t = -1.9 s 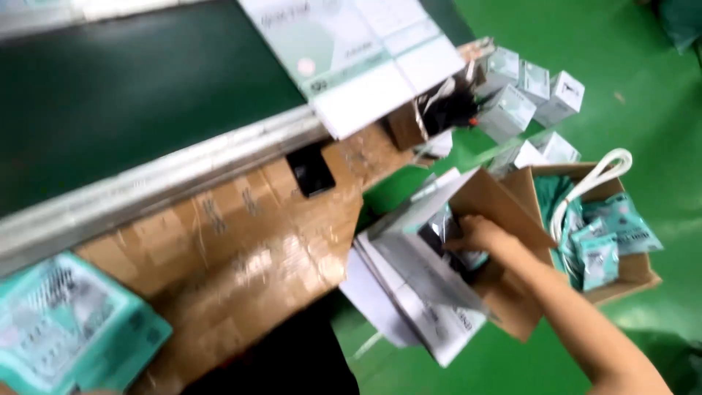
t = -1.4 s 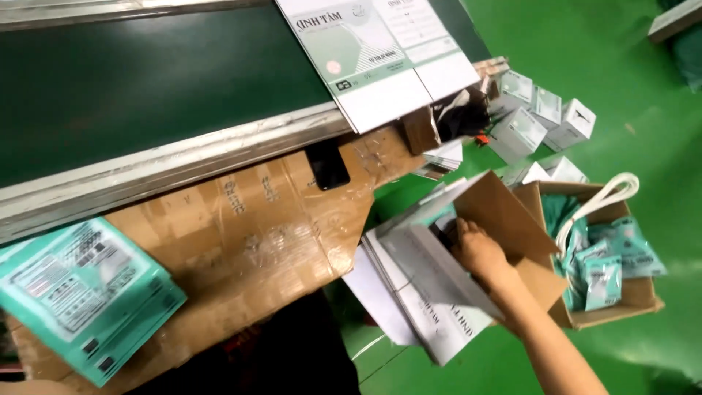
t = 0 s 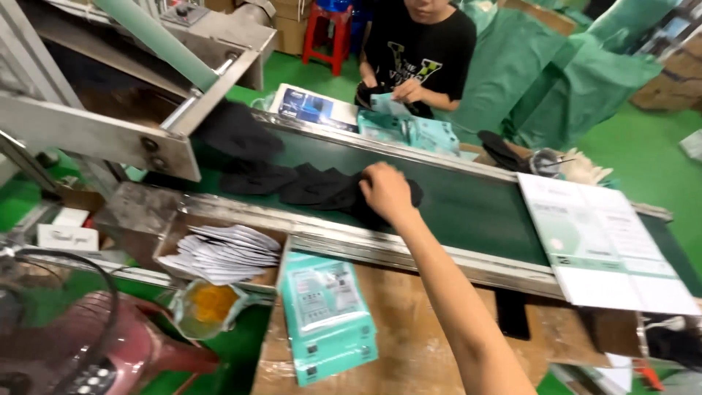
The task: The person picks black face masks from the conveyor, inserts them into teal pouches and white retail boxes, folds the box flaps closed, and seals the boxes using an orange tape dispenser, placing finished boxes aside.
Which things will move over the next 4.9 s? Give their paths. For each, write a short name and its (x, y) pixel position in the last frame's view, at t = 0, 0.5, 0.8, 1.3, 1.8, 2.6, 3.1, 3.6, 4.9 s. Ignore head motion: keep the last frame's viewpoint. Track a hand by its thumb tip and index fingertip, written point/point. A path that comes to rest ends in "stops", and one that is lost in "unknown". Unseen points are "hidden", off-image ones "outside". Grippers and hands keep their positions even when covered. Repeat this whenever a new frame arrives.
stack of black masks: (367, 192) (380, 174) (432, 254) (419, 316) (405, 311) (429, 326) (360, 341) (382, 341) (402, 344)
teal pouch: (327, 305) (327, 305) (327, 305) (327, 305) (327, 305) (327, 305) (312, 296) (352, 299) (417, 328)
right hand: (363, 183)/(368, 176) (403, 157)/(397, 167) (464, 253)/(471, 220) (434, 321)/(448, 270) (432, 299)/(422, 283) (446, 328)/(445, 311) (374, 323)/(372, 314) (389, 328)/(394, 318) (452, 328)/(459, 312)

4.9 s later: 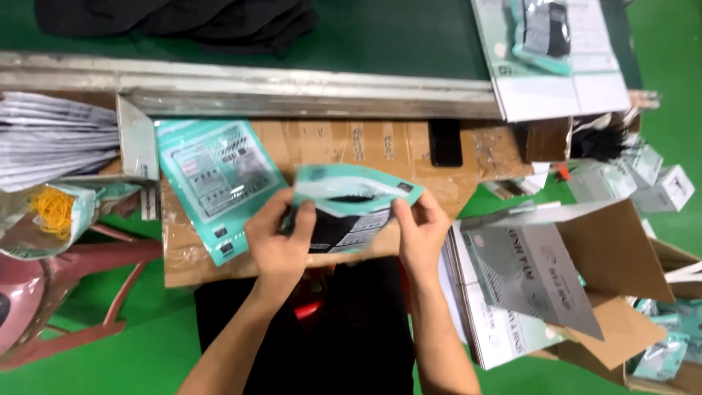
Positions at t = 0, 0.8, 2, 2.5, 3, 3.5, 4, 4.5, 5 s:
stack of black masks: (335, 228) (353, 237) hidden hidden hidden hidden hidden hidden hidden
teal pouch: (351, 211) (367, 198) (593, 268) (582, 283) hidden hidden hidden hidden hidden
filled teal pouch: (542, 33) (542, 33) (632, 308) (559, 282) (566, 270) stops
teal pouch: (219, 184) (219, 184) (219, 184) (219, 184) (219, 184) (219, 184) (207, 161) (218, 161) (218, 156)
left hand: (312, 204)/(309, 197) (349, 218)/(349, 211) (360, 259)/(368, 257) (327, 293)/(337, 286) (350, 291)/(356, 287) (314, 312)/(318, 297) (178, 193)/(135, 167) (192, 174)/(152, 148) (229, 184)/(204, 146)
right hand: (397, 201)/(407, 183) (375, 215)/(377, 210) (656, 309)/(651, 273) (569, 286)/(580, 261) (516, 243)/(514, 230) (419, 154)/(452, 136) (409, 146)/(449, 134) (268, 162)/(276, 131) (303, 173)/(300, 152)

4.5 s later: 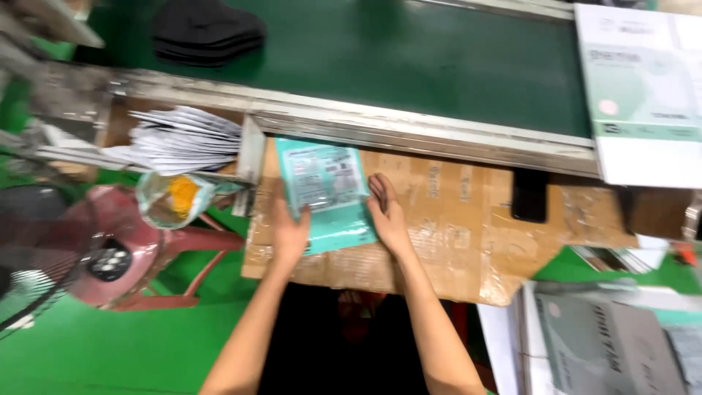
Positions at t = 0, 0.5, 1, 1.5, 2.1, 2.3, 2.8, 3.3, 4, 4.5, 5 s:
stack of black masks: (208, 33) (208, 33) (208, 33) (421, 153) (441, 241) (435, 241) (362, 251) (366, 264) (393, 209) (381, 269) (401, 294)
teal pouch: (327, 195) (335, 192) (335, 204) (335, 204) (335, 204) (335, 204) (315, 199) (340, 216) (368, 204) (393, 262) (416, 282)
left hand: (307, 205)/(283, 181) (343, 215)/(329, 183) (380, 124)/(388, 61) (394, 145)/(422, 128) (429, 263)/(416, 201) (418, 256)/(408, 213) (333, 238)/(336, 230) (352, 258)/(348, 253) (385, 258)/(385, 248) (387, 268)/(386, 250) (380, 254)/(381, 251)
right hand: (370, 199)/(378, 174) (398, 212)/(397, 193) (421, 211)/(411, 194) (450, 224)/(492, 188) (428, 258)/(468, 213) (447, 250)/(449, 233) (382, 234)/(382, 225) (382, 240)/(393, 229) (405, 247)/(399, 242) (421, 268)/(431, 253) (462, 247)/(461, 244)

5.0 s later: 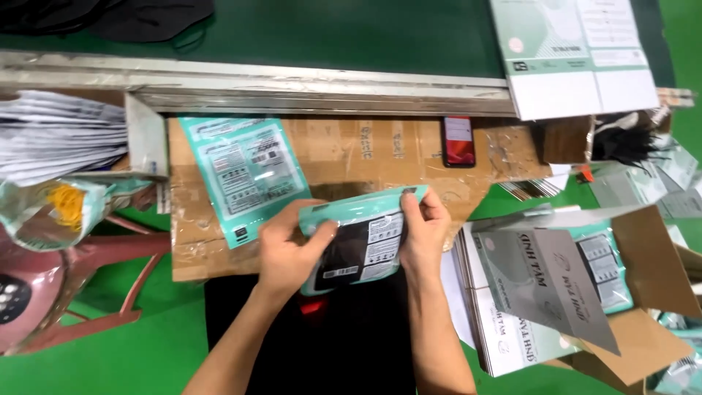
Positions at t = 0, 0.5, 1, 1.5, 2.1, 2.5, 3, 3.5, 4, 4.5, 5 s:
teal pouch: (360, 238) (358, 231) hidden hidden (600, 291) stops
stack of black masks: (132, 19) (132, 19) outside (323, 30) (364, 196) (378, 183) (379, 199) (285, 234) (302, 253) (324, 184) (468, 329)
teal pouch: (247, 176) (247, 176) (247, 176) (247, 176) (247, 176) (247, 176) (229, 180) (226, 178) (269, 191) (308, 192) (439, 280)
left hand: (321, 214)/(321, 211) (347, 217)/(343, 210) (192, 39)/outside (334, 49)/(338, 26) (355, 233)/(337, 158) (366, 221)/(354, 157) (274, 221)/(271, 210) (254, 218)/(256, 210) (273, 232)/(257, 215) (353, 278)/(354, 267) (418, 272)/(415, 255)
right hand: (401, 198)/(400, 195) (373, 216)/(374, 202) (581, 276)/(569, 270) (548, 269)/(559, 255) (365, 222)/(403, 158) (367, 214)/(413, 163) (394, 195)/(394, 182) (304, 214)/(305, 203) (331, 224)/(337, 205) (350, 236)/(345, 230) (478, 266)/(502, 247)

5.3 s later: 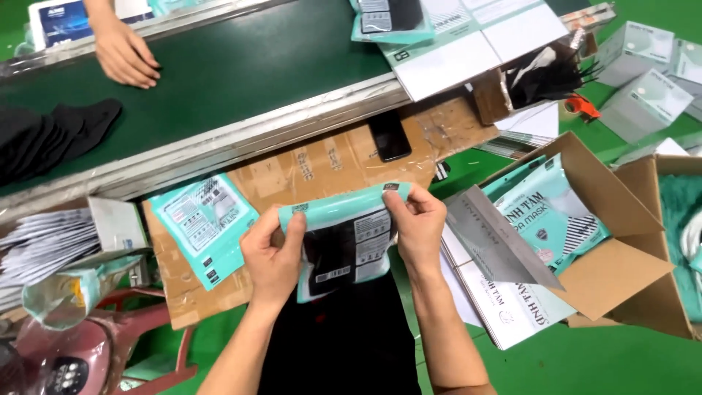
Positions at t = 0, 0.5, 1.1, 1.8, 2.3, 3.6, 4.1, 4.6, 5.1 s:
white retail box: (543, 225) (543, 225) (543, 225) (503, 205) (537, 193) (487, 195) (521, 201) (499, 184) (487, 183)
stack of black masks: (331, 255) (298, 206) (278, 81) (545, 210) (508, 196) hidden hidden hidden hidden
teal pouch: (342, 241) (171, 106) outside (586, 139) (590, 98) hidden hidden hidden hidden
filled teal pouch: (392, 16) (392, 16) (339, 7) (591, 156) hidden hidden hidden hidden hidden
left hand: (299, 215)/(298, 219) (289, 170)/(286, 168) (281, 101)/(276, 83) (491, 238)/(502, 192) (458, 154)/(475, 129) (434, 224)/(462, 194) (488, 184)/(501, 145) (486, 181)/(494, 144) (481, 187)/(490, 151)
right hand: (388, 196)/(388, 190) (337, 170)/(338, 163) (351, 29)/outside (606, 198)/(607, 179) (512, 226)/(510, 181) (515, 190)/(513, 185) (529, 155)/(537, 162) (510, 73)/(518, 68) (509, 67)/(515, 68)

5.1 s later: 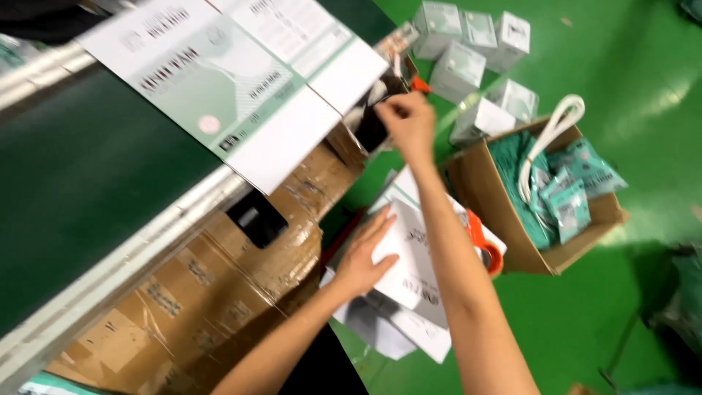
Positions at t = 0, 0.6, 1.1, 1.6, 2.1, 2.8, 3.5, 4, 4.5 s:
white retail box: (400, 255) (440, 258) (439, 256) (422, 251) (414, 257) (437, 251) (412, 242) hidden hidden
orange tape dispenser: (483, 246) (481, 227) (547, 250) (496, 276) (455, 262) (539, 308) (490, 296) (532, 236) (471, 275)
flat white box blank: (422, 274) (422, 274) (422, 274) (422, 274) (422, 274) (422, 274) (422, 274) (441, 244) (444, 246)
left hand: (396, 258)/(393, 216) (410, 252)/(411, 214) (409, 251)/(412, 216) (461, 249)/(451, 245) (380, 232)/(370, 233) (413, 270)/(419, 201) (388, 254)/(375, 233) (417, 188)/(407, 163) (419, 207)/(411, 197)
right hand: (383, 111)/(390, 111) (476, 246)/(484, 239) (578, 253)/(553, 248) (531, 285)/(513, 278) (480, 259)/(479, 260) (553, 302)/(554, 298) (515, 298)/(504, 303) (568, 260)/(549, 241) (498, 284)/(477, 276)

